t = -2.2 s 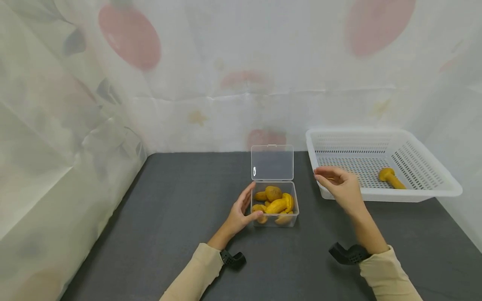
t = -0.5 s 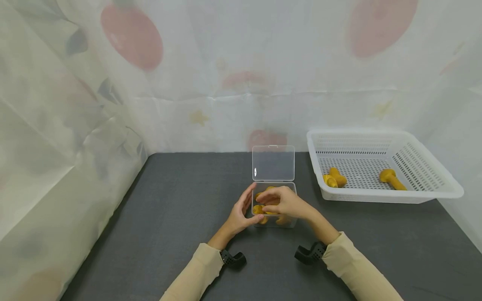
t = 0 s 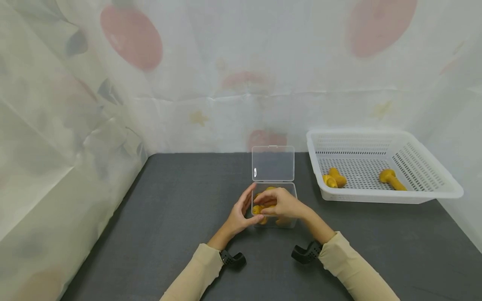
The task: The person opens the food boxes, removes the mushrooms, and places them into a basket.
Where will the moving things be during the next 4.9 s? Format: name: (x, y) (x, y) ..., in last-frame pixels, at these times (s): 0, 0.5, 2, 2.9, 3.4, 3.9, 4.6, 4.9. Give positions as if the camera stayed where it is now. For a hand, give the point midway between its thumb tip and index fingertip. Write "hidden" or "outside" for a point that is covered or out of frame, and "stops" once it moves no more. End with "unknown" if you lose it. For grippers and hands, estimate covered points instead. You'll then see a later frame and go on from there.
yellow mushroom: (258, 211) (259, 210) (265, 195) (281, 185) (299, 175) (318, 170) (344, 166) (350, 174)
right hand: (252, 209) (253, 210) (265, 193) (284, 183) (302, 174) (323, 169) (345, 164) (348, 167)

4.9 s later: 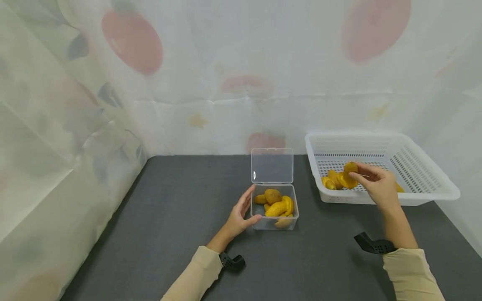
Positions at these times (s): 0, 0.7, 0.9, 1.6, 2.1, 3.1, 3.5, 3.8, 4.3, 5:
yellow mushroom: (349, 176) (343, 188) stops
right hand: (347, 169) (338, 175) (333, 176) (312, 184) (294, 191) (268, 205) (261, 208) (260, 213) (263, 215) (267, 201)

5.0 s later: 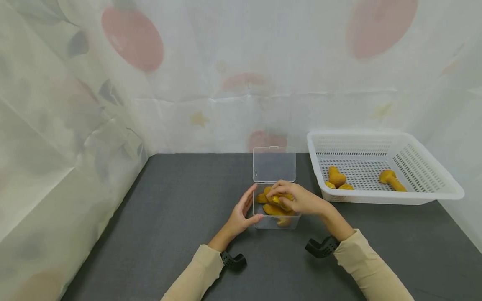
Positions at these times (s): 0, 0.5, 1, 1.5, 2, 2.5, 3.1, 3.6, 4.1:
yellow mushroom: (282, 202) (286, 202) (286, 200) (288, 195) (296, 186) (309, 175) (327, 167) (335, 165) (327, 174)
right hand: (268, 200) (274, 198) (276, 194) (281, 190) (293, 179) (310, 168) (329, 160) (336, 156) (330, 160)

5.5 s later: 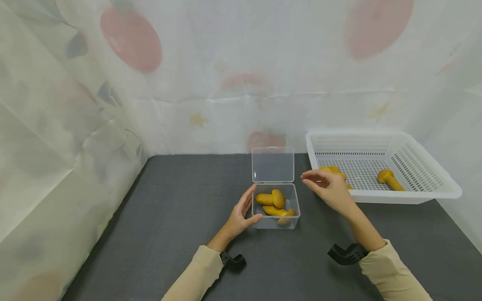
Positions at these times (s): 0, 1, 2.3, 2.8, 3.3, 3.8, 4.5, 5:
yellow mushroom: (271, 199) (271, 199) (267, 204) (267, 204) (268, 202) (271, 197) (282, 189) (297, 178)
right hand: (298, 181) (273, 193) (266, 209) (263, 206) (266, 203) (271, 200) (286, 191) (301, 182)

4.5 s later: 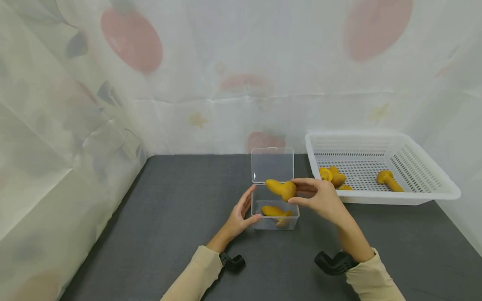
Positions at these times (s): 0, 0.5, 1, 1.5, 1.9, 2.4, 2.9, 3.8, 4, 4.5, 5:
yellow mushroom: (282, 189) (297, 179) (311, 172) (323, 167) (336, 165) (347, 166) (359, 172) (382, 185) stops
right hand: (285, 191) (301, 182) (317, 175) (328, 171) (340, 169) (351, 169) (341, 169) (321, 174) (313, 177) (293, 186) (281, 191)

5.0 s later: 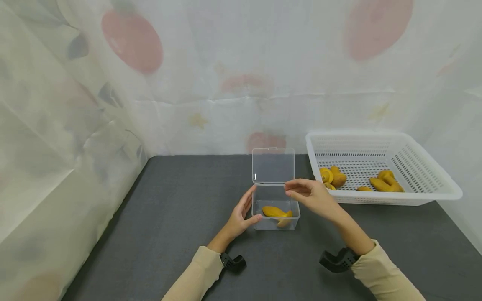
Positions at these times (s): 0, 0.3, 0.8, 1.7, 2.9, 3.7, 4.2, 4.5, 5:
yellow mushroom: (279, 214) (279, 214) (279, 214) (279, 214) (277, 214) (279, 212) (280, 207) (280, 203) (283, 196)
right hand: (282, 191) (274, 193) (263, 197) (258, 203) (264, 212) (264, 205) (267, 198) (269, 194) (275, 186)

